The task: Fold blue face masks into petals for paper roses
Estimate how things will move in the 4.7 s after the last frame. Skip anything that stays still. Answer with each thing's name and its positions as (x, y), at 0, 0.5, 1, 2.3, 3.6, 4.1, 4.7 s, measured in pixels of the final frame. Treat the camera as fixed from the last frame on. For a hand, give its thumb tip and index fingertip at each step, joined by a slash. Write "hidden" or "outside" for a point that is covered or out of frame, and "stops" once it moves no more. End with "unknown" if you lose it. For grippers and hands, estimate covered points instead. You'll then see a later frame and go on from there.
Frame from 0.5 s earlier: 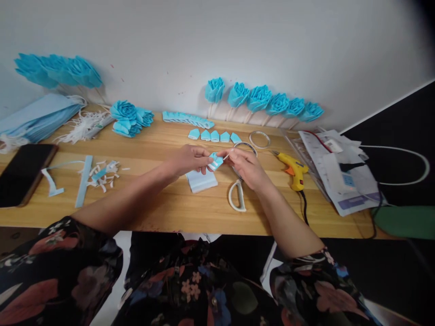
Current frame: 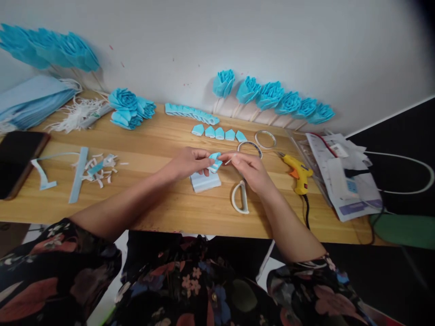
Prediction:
right hand: (230, 158)/(219, 158) (230, 161)/(225, 161) (226, 161)/(223, 162) (225, 161)/(222, 162) (223, 159)/(219, 148) (220, 163)/(217, 150) (220, 161)/(219, 150)

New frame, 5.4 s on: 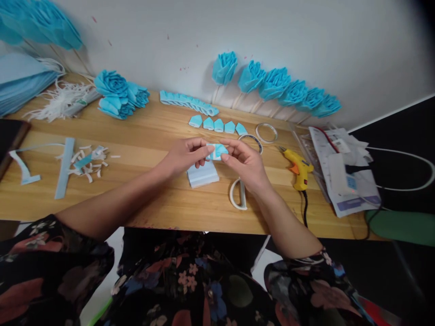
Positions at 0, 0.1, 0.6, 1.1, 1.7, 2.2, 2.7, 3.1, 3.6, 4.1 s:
folded blue mask petal: (217, 152) (217, 150) (217, 150) (219, 150) (221, 157) (222, 162) (219, 154) (200, 134) (183, 116) (183, 116)
left hand: (216, 151)/(208, 158) (218, 156)/(211, 161) (216, 161)/(212, 162) (217, 159)/(207, 160) (216, 164)/(210, 165) (217, 165)/(211, 169) (215, 156)/(211, 157) (172, 113)/(173, 118) (177, 120)/(177, 122) (175, 118)/(178, 113)
right hand: (220, 155)/(218, 142) (221, 154)/(218, 141) (219, 156)/(215, 143) (218, 158)/(216, 141) (219, 156)/(216, 142) (225, 150)/(218, 141) (222, 152)/(218, 141) (263, 128)/(259, 121) (269, 135)/(265, 128) (255, 161)/(250, 163)

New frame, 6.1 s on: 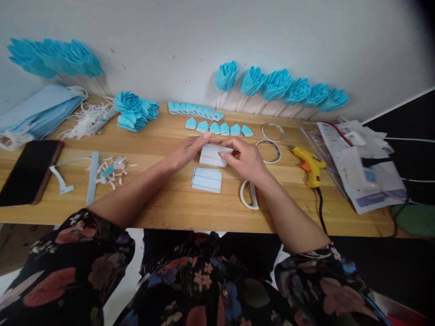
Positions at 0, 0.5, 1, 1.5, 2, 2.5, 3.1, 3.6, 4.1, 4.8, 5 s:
rectangular blue and white mask piece: (215, 155) (211, 135) (215, 137) (216, 137) (213, 139) (216, 140) (220, 134) (211, 149) (207, 149) stops
white-handled scissors: (251, 189) (251, 189) (251, 189) (251, 189) (251, 189) (251, 189) (251, 189) (251, 189) (259, 187) (291, 208) (325, 213)
thin white tape roll with dark core: (268, 151) (268, 151) (268, 151) (268, 151) (268, 151) (268, 151) (268, 151) (268, 151) (268, 151) (303, 136) (271, 119)
left hand: (214, 133)/(222, 145) (212, 140)/(212, 137) (216, 144)/(215, 143) (219, 139)/(218, 140) (216, 146)/(217, 135) (215, 146)/(217, 133) (220, 140)/(217, 144) (208, 145)/(202, 153) (261, 158)/(260, 159) (281, 142)/(278, 143) (254, 122)/(252, 120)
right hand: (221, 154)/(219, 150) (234, 140)/(229, 133) (227, 145)/(226, 147) (228, 144)/(229, 146) (225, 145)/(227, 141) (224, 149)/(222, 131) (225, 146)/(225, 129) (285, 125)/(283, 112) (248, 192)/(251, 174) (286, 217)/(289, 198) (315, 222)/(306, 186)

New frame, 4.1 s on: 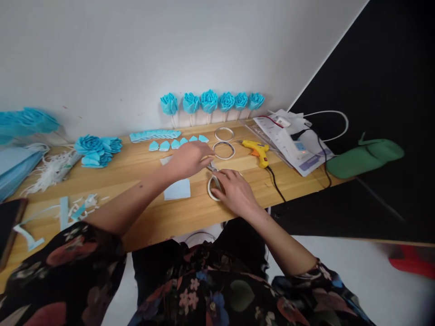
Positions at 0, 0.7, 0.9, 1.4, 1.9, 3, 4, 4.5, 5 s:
white-handled scissors: (217, 180) (245, 189) (256, 182) (192, 165) (184, 167) (182, 172) stops
thin white tape roll with dark core: (224, 150) (223, 134) (190, 131) (161, 147) (157, 151) (178, 157) (157, 155) (168, 159) (173, 158)
left hand: (210, 158)/(213, 158) (220, 142)/(220, 143) (186, 134)/(189, 132) (149, 150)/(155, 155) (144, 148)/(156, 157) (172, 168)/(177, 174) (145, 150)/(159, 166) (160, 161)/(169, 177) (168, 167)/(172, 178)
right hand: (214, 188)/(212, 173) (248, 198)/(246, 182) (256, 192)/(249, 168) (202, 162)/(185, 164) (198, 163)/(181, 174) (193, 170)/(176, 178) (192, 173)/(175, 181) (194, 173)/(175, 182) (195, 170)/(177, 181)

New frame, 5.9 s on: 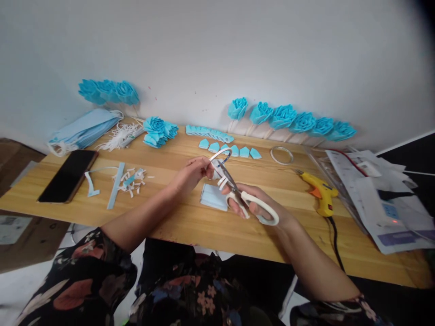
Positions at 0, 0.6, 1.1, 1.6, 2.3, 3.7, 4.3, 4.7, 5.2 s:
white-handled scissors: (240, 194) (240, 193) (242, 192) (244, 192) (242, 192) (237, 198) (240, 188) (236, 189) (247, 181)
left hand: (211, 160)/(210, 172) (210, 155)/(214, 174) (218, 170)/(218, 183) (220, 174)/(220, 187) (219, 172)/(219, 180) (219, 169)/(216, 175) (209, 155)/(210, 169) (206, 153)/(212, 165) (206, 156)/(211, 164)
right hand: (254, 207)/(220, 194) (249, 196)/(222, 193) (253, 191)/(225, 193) (253, 190)/(225, 193) (249, 194)/(224, 193) (222, 214)/(215, 199) (244, 204)/(225, 191) (225, 203)/(225, 179) (235, 190)/(233, 172)

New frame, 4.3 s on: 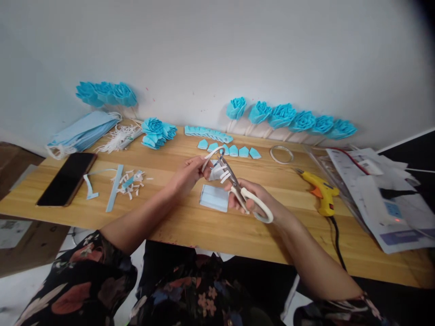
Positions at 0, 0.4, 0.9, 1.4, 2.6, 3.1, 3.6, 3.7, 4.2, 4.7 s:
white-handled scissors: (240, 189) (236, 190) (247, 182) (250, 184) (248, 188) (245, 191) stops
left hand: (208, 156)/(210, 170) (205, 154)/(211, 166) (205, 157)/(211, 165) (207, 157)/(210, 168) (208, 157)/(212, 163) (205, 148)/(213, 166) (203, 147)/(212, 169) (202, 146)/(212, 170) (200, 146)/(214, 165) (208, 158)/(213, 161)
right hand: (244, 206)/(225, 192) (225, 204)/(224, 180) (235, 191)/(233, 173) (253, 190)/(231, 179) (256, 193)/(230, 190) (253, 194)/(226, 194) (258, 191)/(228, 192) (255, 192)/(227, 192) (254, 195)/(225, 196) (258, 192)/(227, 192)

